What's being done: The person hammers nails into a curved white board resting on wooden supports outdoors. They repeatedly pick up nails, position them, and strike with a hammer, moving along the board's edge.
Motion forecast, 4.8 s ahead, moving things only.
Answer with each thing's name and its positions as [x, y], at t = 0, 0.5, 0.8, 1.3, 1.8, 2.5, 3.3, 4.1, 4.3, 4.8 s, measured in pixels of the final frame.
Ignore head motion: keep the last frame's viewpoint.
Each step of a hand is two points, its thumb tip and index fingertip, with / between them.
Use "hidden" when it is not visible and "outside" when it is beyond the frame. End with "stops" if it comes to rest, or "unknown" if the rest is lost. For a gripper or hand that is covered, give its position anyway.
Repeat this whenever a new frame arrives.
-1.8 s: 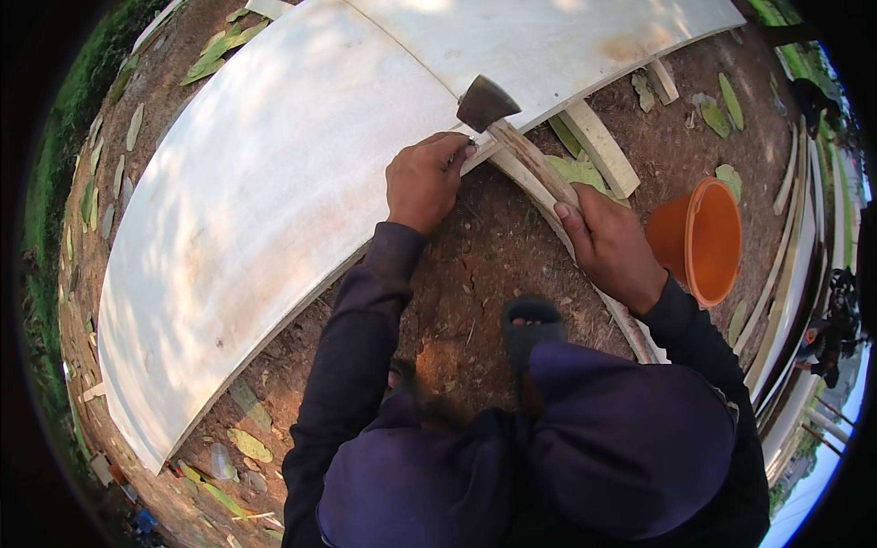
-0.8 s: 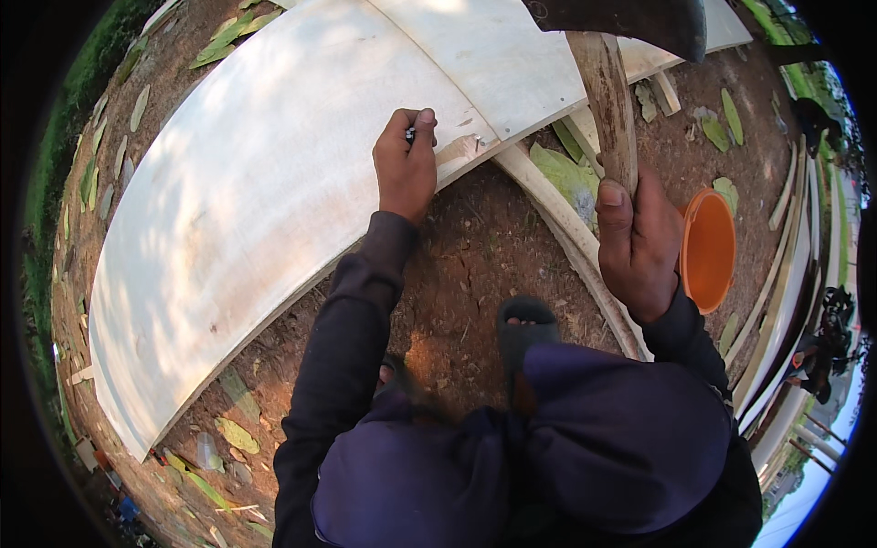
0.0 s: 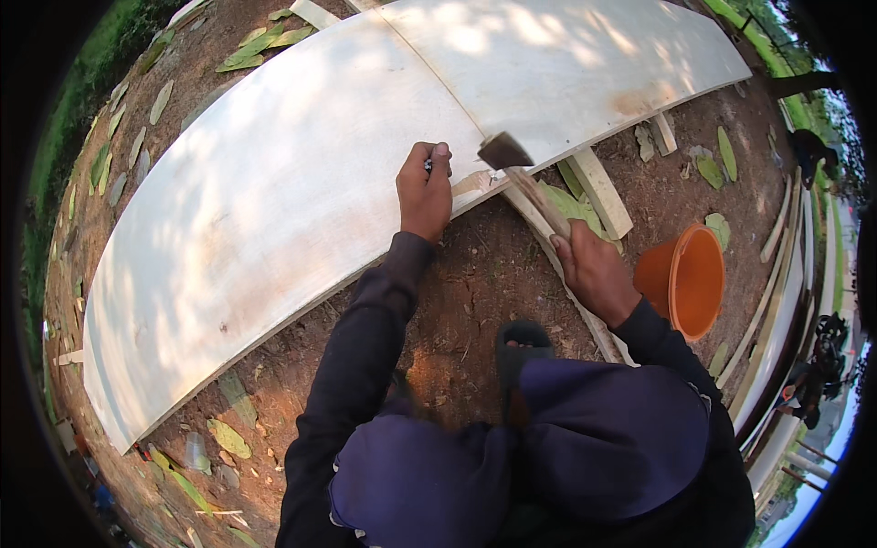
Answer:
hatchet with wooden handle: [532, 193] [541, 170] [537, 181] [530, 206] [557, 171] [621, 175] [488, 263] [439, 293] [425, 322] [341, 426]
bunch of nails: [428, 164] [412, 169] [414, 169] [431, 165] [421, 163] [427, 166] [397, 165] hidden hidden hidden
left hand: [445, 145]/[448, 161] [427, 147]/[430, 164] [428, 147]/[432, 163] [447, 149]/[447, 164] [439, 144]/[440, 162] [444, 146]/[448, 164] [413, 142]/[423, 161] [497, 272]/[498, 273] [462, 330]/[456, 333] [352, 409]/[343, 418]
right hand: [561, 245]/[570, 235] [550, 240]/[563, 229] [555, 229]/[566, 221] [549, 254]/[559, 248] [552, 235]/[565, 234] [558, 238]/[572, 227] [522, 298]/[534, 290] [534, 309]/[529, 287] [589, 210]/[610, 183] [611, 218]/[630, 212]

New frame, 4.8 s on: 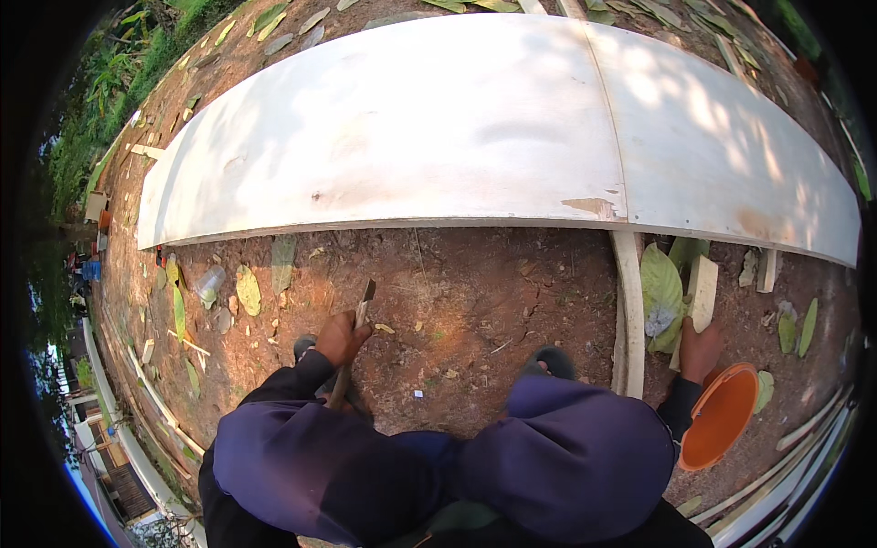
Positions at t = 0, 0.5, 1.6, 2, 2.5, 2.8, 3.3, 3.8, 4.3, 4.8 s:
hatchet with wooden handle: [354, 340] [422, 323] stops
short wooden block: [700, 299] [556, 243] [176, 308] [186, 262] [192, 254] [193, 258] [186, 260] stops
curved white board: [452, 137] [452, 137] [400, 107] [398, 105] [402, 115] [398, 116] [445, 132] stops
bunch of nails: hidden hidden hidden hidden hidden hidden [219, 284] [401, 283] [409, 295] [386, 255]
single steel nail: hidden hidden hidden hidden hidden hidden hidden hidden [416, 303] [401, 254]
left hand: [377, 329]/[363, 332] [395, 304]/[392, 316] [202, 325]/[204, 325] [198, 279]/[196, 284] [201, 268]/[200, 271] [203, 271]/[200, 283] [213, 263]/[218, 270] [397, 248]/[401, 263] [407, 263]/[412, 277] [404, 282]/[403, 298]
right hand: [689, 321]/[708, 327] [586, 307]/[608, 254] [315, 206]/[330, 215] [328, 188]/[336, 196] [321, 195]/[331, 205] [319, 203]/[326, 214] [332, 282]/[344, 279] [401, 298]/[411, 297] [415, 312]/[425, 312] [404, 319]/[408, 312]

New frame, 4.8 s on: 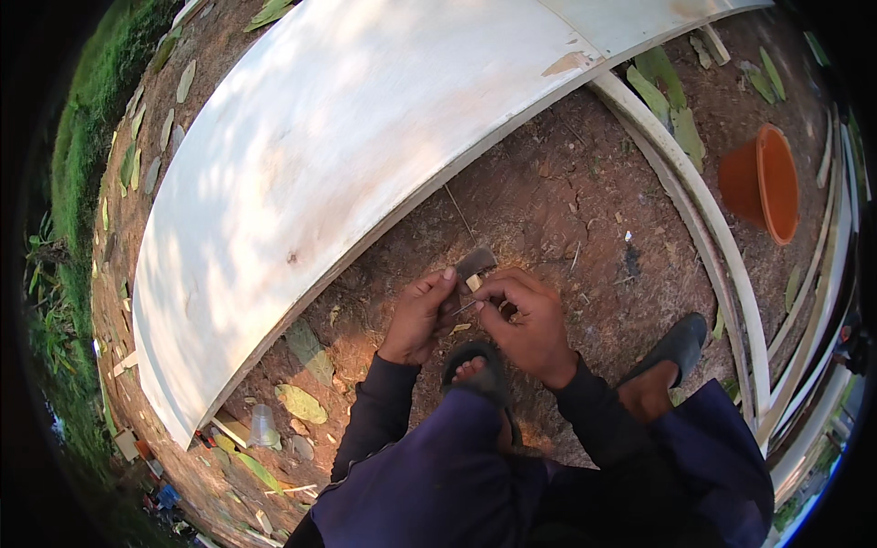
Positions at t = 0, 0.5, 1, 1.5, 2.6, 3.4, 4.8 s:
hatchet with wooden handle: [478, 288] [488, 303] [506, 293] [530, 219] [591, 209] [586, 113] [580, 115]
bunch of nails: [409, 261] [350, 239] [328, 219] [309, 201] [502, 82] [503, 92] [510, 91]
single steel nail: [425, 246] [369, 208] [293, 194] [329, 167] [528, 73] [528, 79] [536, 81]
left hand: [447, 272]/[458, 288] [379, 220]/[382, 223] [294, 199]/[290, 198] [333, 173]/[330, 167] [530, 78]/[524, 74] [528, 85]/[525, 81] [535, 86]/[529, 82]
right hand: [483, 305]/[482, 295] [495, 330]/[507, 309] [532, 312]/[540, 305] [545, 258]/[554, 256] [582, 264]/[586, 237] [604, 182]/[612, 181] [601, 171]/[612, 173]

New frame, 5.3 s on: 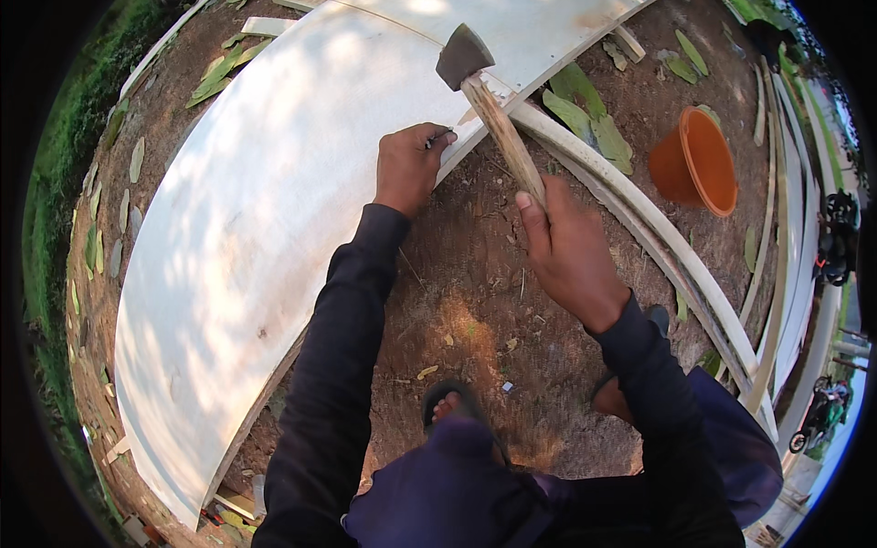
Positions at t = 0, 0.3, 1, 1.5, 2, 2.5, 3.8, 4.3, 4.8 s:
hatchet with wooden handle: [500, 129] [503, 158] [511, 146] [499, 169] [499, 170] [497, 167] [502, 113] [497, 154] [514, 108]
right hand: [524, 201]/[538, 198] [525, 211]/[538, 210] [525, 207]/[538, 212] [513, 216]/[529, 223] [511, 218]/[528, 225] [508, 215]/[525, 222] [522, 176]/[548, 190] [523, 192]/[541, 202] [526, 183]/[546, 195]

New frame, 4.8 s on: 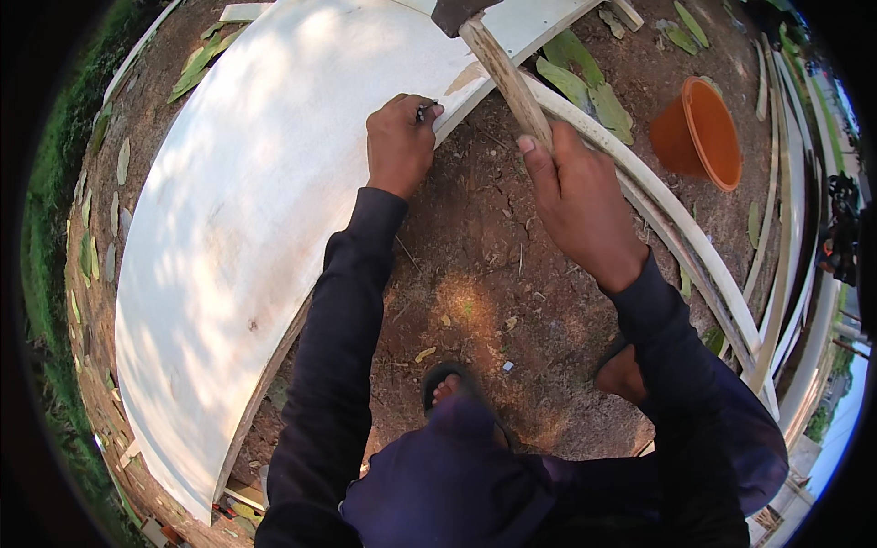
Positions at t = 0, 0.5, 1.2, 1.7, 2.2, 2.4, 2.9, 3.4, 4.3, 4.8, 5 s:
hatchet with wooden handle: [504, 75] [488, 134] [484, 142] [493, 102] [526, 93] [492, 135] [485, 164] [464, 238] [436, 265] [334, 372] [380, 457]
bunch of nails: [421, 114] [424, 121] [363, 115] [348, 118] [353, 114] [350, 117] [387, 164] [431, 292] [439, 330] hidden hidden
single steel nail: hidden hidden hidden hidden hidden hidden hidden [446, 299] [462, 323] [220, 430] [174, 394]
left hand: [437, 108]/[431, 106] [438, 111]/[433, 110] [387, 91]/[390, 93] [367, 88]/[375, 96] [368, 87]/[377, 97] [367, 83]/[378, 95] [360, 125]/[385, 127] [408, 271]/[423, 269] [459, 330]/[459, 328] [228, 435]/[232, 432] [185, 403]/[186, 404]
right hand: [519, 155]/[542, 168] [510, 168]/[534, 182] [508, 181]/[528, 189] [504, 176]/[521, 181] [507, 169]/[525, 173] [506, 183]/[524, 187] [491, 209]/[510, 214] [458, 303]/[460, 294] [467, 317]/[472, 309] [377, 368]/[361, 351] [389, 425]/[377, 418]

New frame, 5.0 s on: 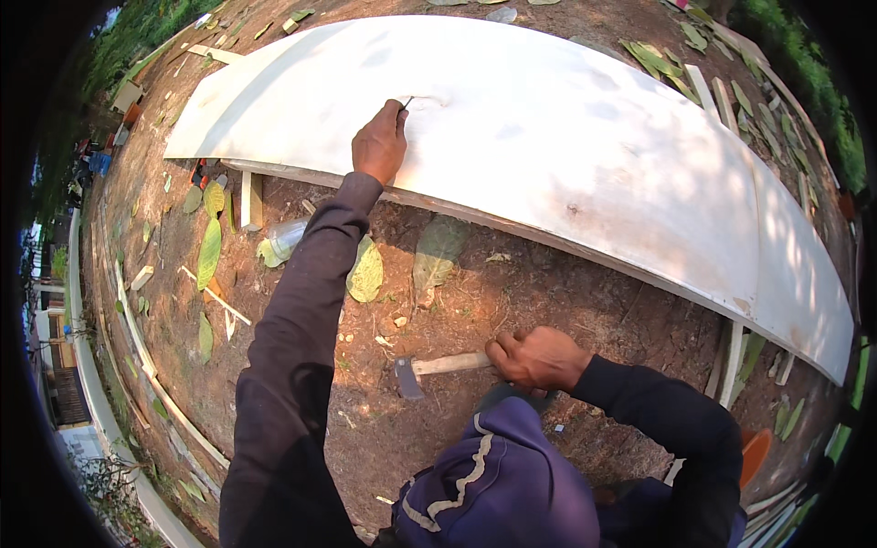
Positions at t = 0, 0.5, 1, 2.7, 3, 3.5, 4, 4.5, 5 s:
hatchet with wooden handle: [452, 363] [466, 338] [494, 286] [661, 362] [660, 360] [662, 357] [673, 348] [701, 309] [697, 308]
bunch of nails: hidden hidden hidden [687, 254] [685, 265] [681, 264] [661, 258] stops
single steel nail: [407, 103] [427, 125] [412, 123] [699, 264] [697, 274] [696, 271] [677, 263] stops
left hand: [401, 117]/[395, 118] [419, 134]/[418, 121] [410, 130]/[410, 121] [698, 270]/[693, 267] [696, 276]/[692, 274] [694, 275]/[691, 271] [674, 267]/[673, 265] stops
right hand: [501, 360]/[504, 346] [508, 335]/[530, 323] [530, 308]/[554, 305] [639, 384]/[627, 386] [640, 381]/[627, 385] [640, 376]/[632, 376] [649, 374]/[640, 369] [684, 352]/[687, 349] [682, 352]/[683, 352]

